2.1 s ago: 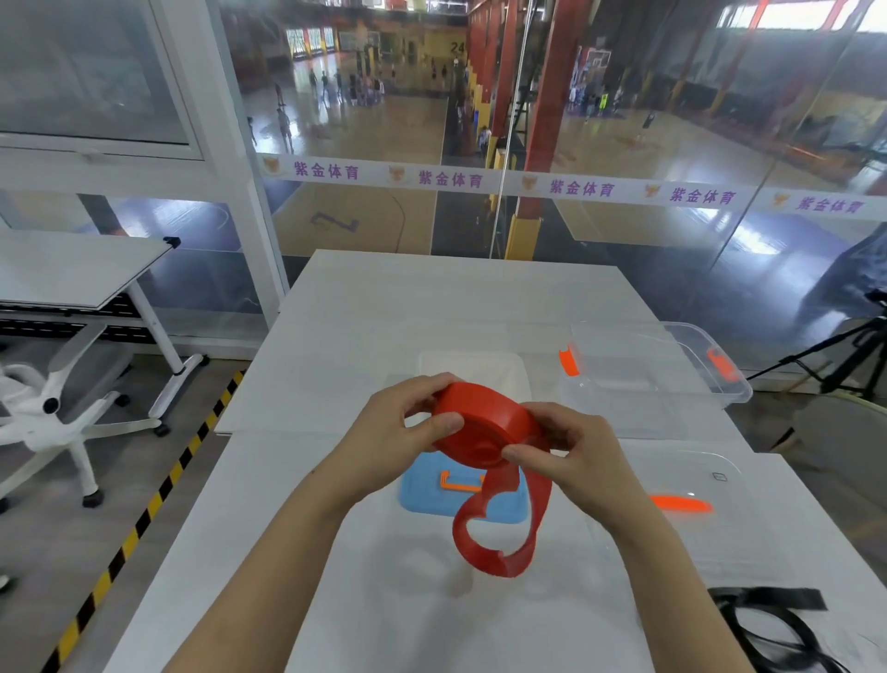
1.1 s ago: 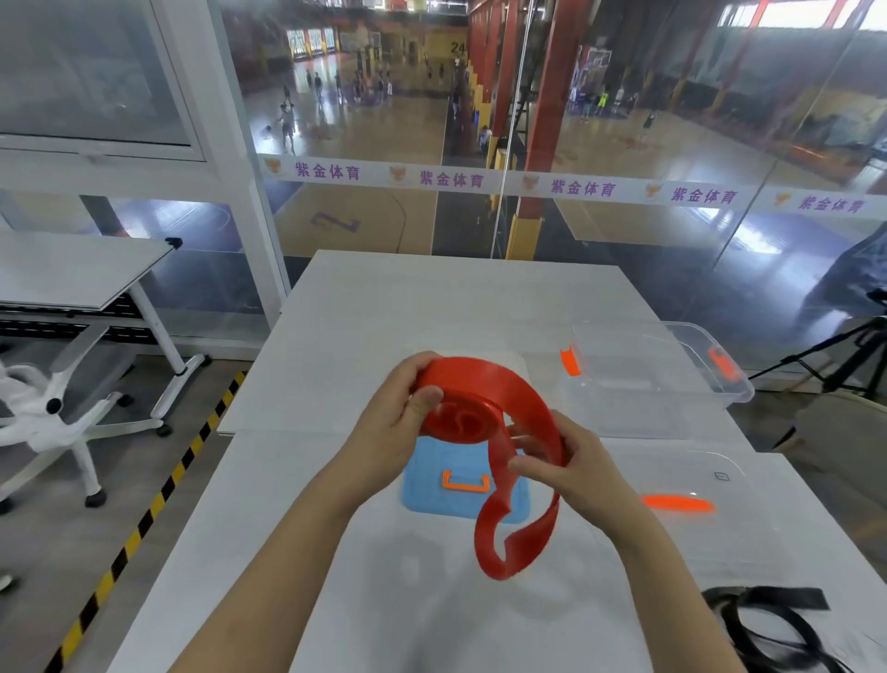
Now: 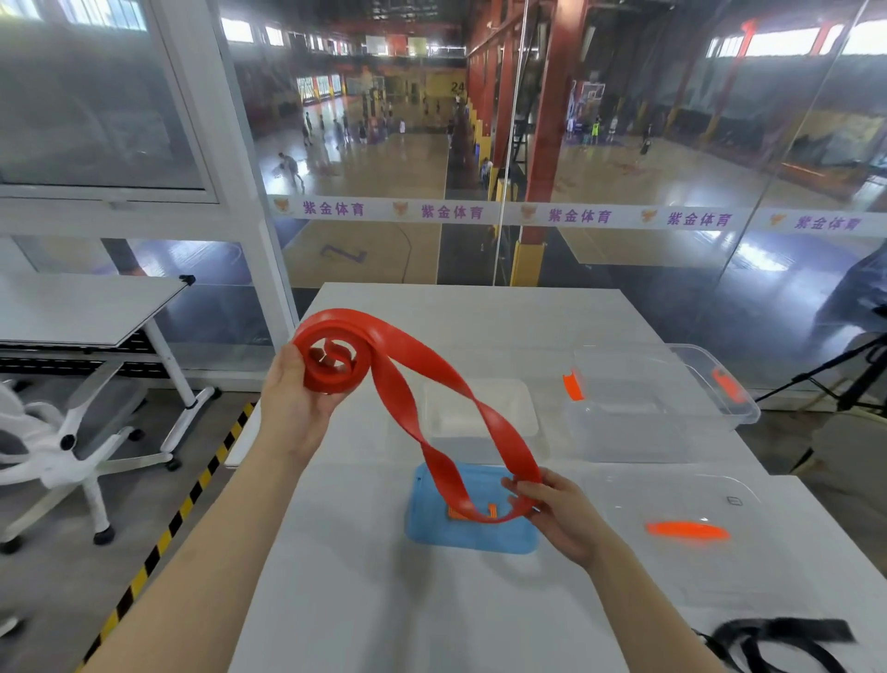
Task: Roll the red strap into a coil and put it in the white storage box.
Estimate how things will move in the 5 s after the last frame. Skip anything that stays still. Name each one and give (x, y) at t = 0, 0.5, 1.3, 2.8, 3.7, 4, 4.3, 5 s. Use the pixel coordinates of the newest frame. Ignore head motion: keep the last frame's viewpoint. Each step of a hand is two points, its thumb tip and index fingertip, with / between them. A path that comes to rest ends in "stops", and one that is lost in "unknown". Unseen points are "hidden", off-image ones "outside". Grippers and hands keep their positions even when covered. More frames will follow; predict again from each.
red strap: (367, 354) (358, 368) (437, 393) (449, 411) (459, 437) (460, 451) (456, 457) (464, 453)
left hand: (287, 348)/(311, 339) (265, 368)/(292, 359) (403, 347)/(407, 328) (394, 368)/(418, 363) (444, 400)/(448, 378) (439, 423)/(445, 401) (450, 461)/(446, 427) (457, 442)/(452, 391)
right hand: (515, 489)/(510, 479) (560, 438)/(541, 445) (501, 416)/(496, 401) (460, 418)/(458, 400) (467, 447)/(469, 412) (474, 456)/(476, 428) (459, 471)/(462, 439) (473, 453)/(470, 430)

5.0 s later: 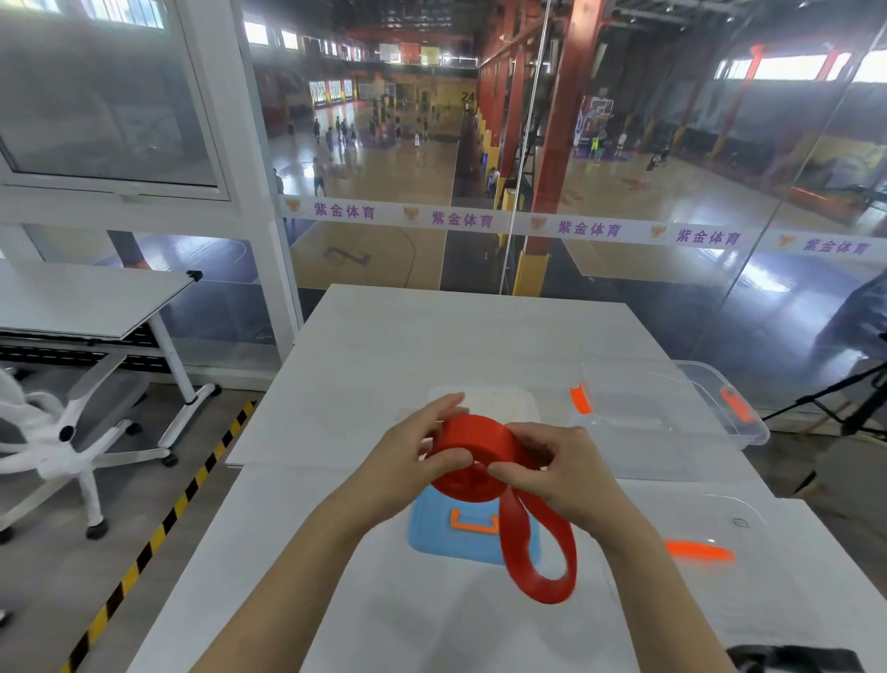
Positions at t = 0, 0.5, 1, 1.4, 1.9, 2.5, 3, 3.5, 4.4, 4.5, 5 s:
red strap: (480, 463) (476, 446) (474, 481) (445, 431) (450, 438) (458, 443) (463, 455) (452, 436) (448, 479) stops
left hand: (474, 452)/(469, 400) (445, 419)/(451, 402) (465, 450)/(474, 435) (401, 406)/(408, 392) (401, 408)/(411, 396) (436, 409)/(446, 393) (450, 420)/(456, 397) (400, 398)/(422, 392) (416, 434)/(431, 426) (403, 428)/(419, 422) (389, 433)/(408, 428)
right hand: (489, 464)/(486, 440) (493, 462)/(499, 429) (474, 483)/(475, 455) (532, 457)/(522, 434) (554, 448)/(535, 444) (561, 435)/(545, 420) (482, 452)/(484, 428) (488, 451)/(491, 428) (443, 462)/(462, 448) (451, 455)/(464, 441) (466, 477)/(476, 462)

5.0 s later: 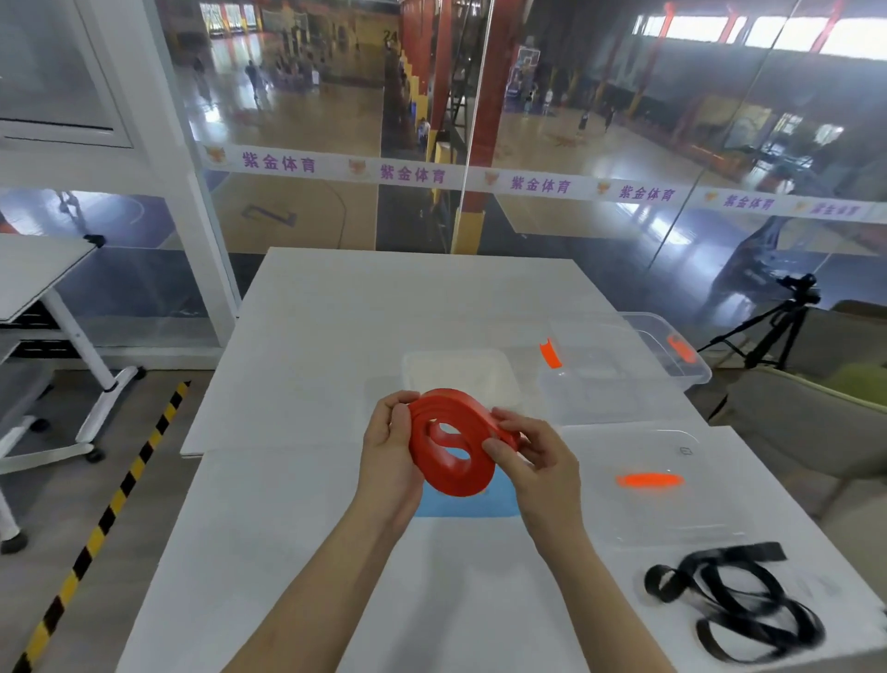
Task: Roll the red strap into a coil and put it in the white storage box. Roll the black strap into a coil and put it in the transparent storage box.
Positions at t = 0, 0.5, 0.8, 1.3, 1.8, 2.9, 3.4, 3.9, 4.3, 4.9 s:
red strap: (455, 441) (451, 419) (449, 395) (442, 377) (428, 409) (434, 396) (437, 388) stops
black strap: (737, 601) (737, 601) (737, 601) (737, 601) (737, 601) (737, 601) (737, 601) (737, 601) (754, 595) (798, 576)
left hand: (400, 408)/(420, 401) (407, 385)/(422, 379) (414, 363)/(426, 356) (427, 359)/(404, 356) (450, 403)/(398, 376) (447, 393)/(415, 366) (522, 486)/(509, 455) (650, 563)/(640, 527) (710, 582)/(692, 554) (727, 542)/(704, 522)
right hand: (489, 444)/(499, 429) (486, 409)/(496, 391) (478, 378)/(486, 360) (468, 352)/(469, 349) (447, 385)/(447, 385) (467, 371)/(463, 367) (585, 483)/(583, 469) (723, 577)/(718, 568) (781, 562)/(767, 549) (808, 517)/(801, 497)

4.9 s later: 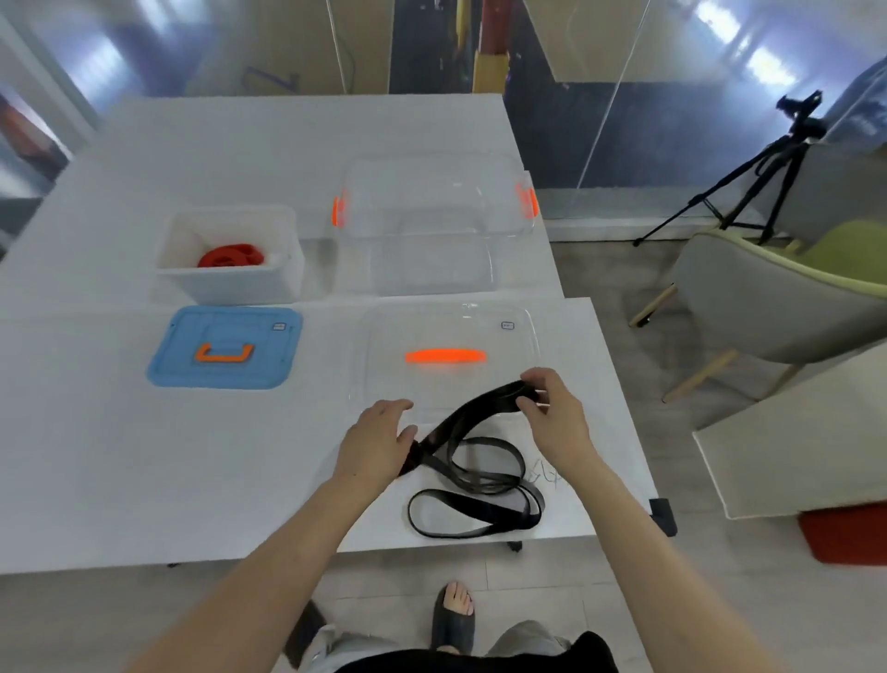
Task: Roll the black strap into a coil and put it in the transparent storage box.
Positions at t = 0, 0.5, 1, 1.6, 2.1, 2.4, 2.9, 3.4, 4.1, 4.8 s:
black strap: (474, 462) (469, 472) (475, 472) (482, 450) (490, 460) (489, 465) (498, 463) (501, 473) (481, 449) (494, 423)
left hand: (411, 424)/(409, 402) (449, 359)/(453, 345) (464, 356)/(464, 357) (455, 317)/(451, 330) (456, 361)/(448, 351) (457, 351)/(451, 341) (451, 369)/(461, 316) (472, 380)/(480, 343) (447, 308)/(473, 296) (440, 313)/(455, 284)
right hand: (527, 400)/(524, 378) (485, 329)/(477, 310) (474, 328)/(482, 317) (466, 363)/(482, 342) (477, 358)/(478, 352) (481, 361)/(492, 346) (493, 347)/(493, 333) (494, 360)/(484, 354) (487, 363)/(496, 330) (514, 337)/(530, 311)

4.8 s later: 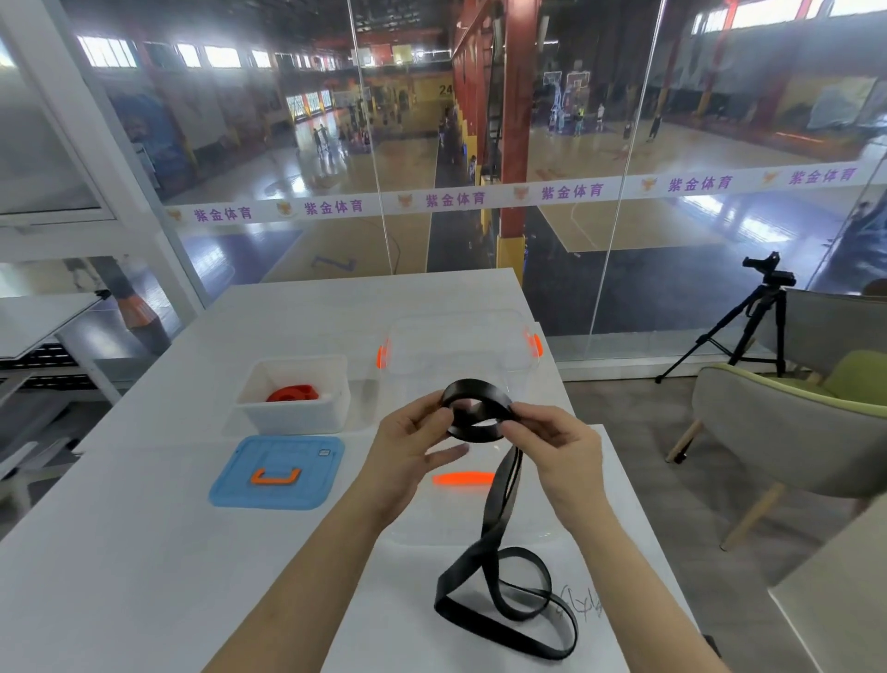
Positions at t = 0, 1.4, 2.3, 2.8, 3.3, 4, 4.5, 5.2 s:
black strap: (493, 500) (499, 517) (505, 502) (501, 477) (497, 448) (497, 431) (493, 444) (492, 436)
left hand: (449, 411)/(461, 392) (479, 462)/(487, 434) (480, 459)/(485, 456) (466, 460)/(475, 433) (477, 414)/(486, 397) (474, 403)/(490, 382) (480, 426)/(489, 418) (479, 424)/(491, 404)
right hand: (505, 430)/(512, 409) (498, 472)/(501, 451) (505, 475)/(500, 449) (512, 470)/(510, 444) (510, 450)/(507, 419) (516, 442)/(511, 409) (510, 446)/(500, 418) (512, 445)/(507, 411)

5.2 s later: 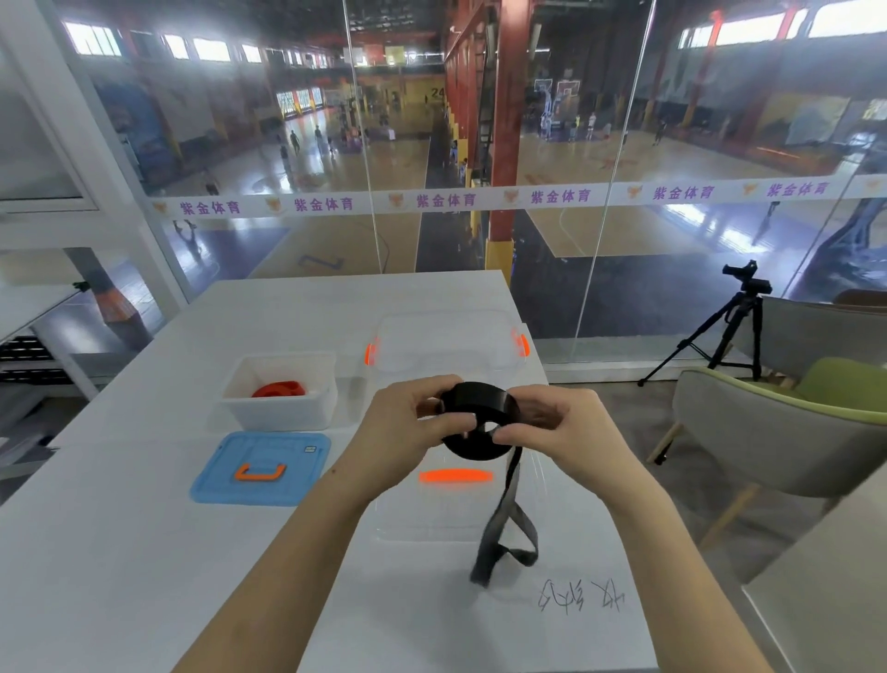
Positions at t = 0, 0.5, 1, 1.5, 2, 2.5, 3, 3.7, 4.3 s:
black strap: (480, 427) (478, 450) (479, 440) (479, 449) (482, 466) (484, 443) (484, 436) (484, 452) (486, 453)
left hand: (467, 415)/(479, 395) (471, 433)/(466, 383) (452, 418)/(474, 406) (460, 430)/(471, 422) (477, 458)/(482, 440) (458, 433)/(466, 410) (469, 422)/(478, 402) (476, 429)/(480, 424) (481, 445)/(489, 433)
right hand: (499, 436)/(495, 403) (500, 448)/(491, 429) (506, 451)/(500, 423) (502, 455)/(495, 423) (496, 468)/(489, 449) (510, 451)/(506, 423) (511, 444)/(505, 410) (497, 454)/(492, 427) (501, 451)/(496, 429)

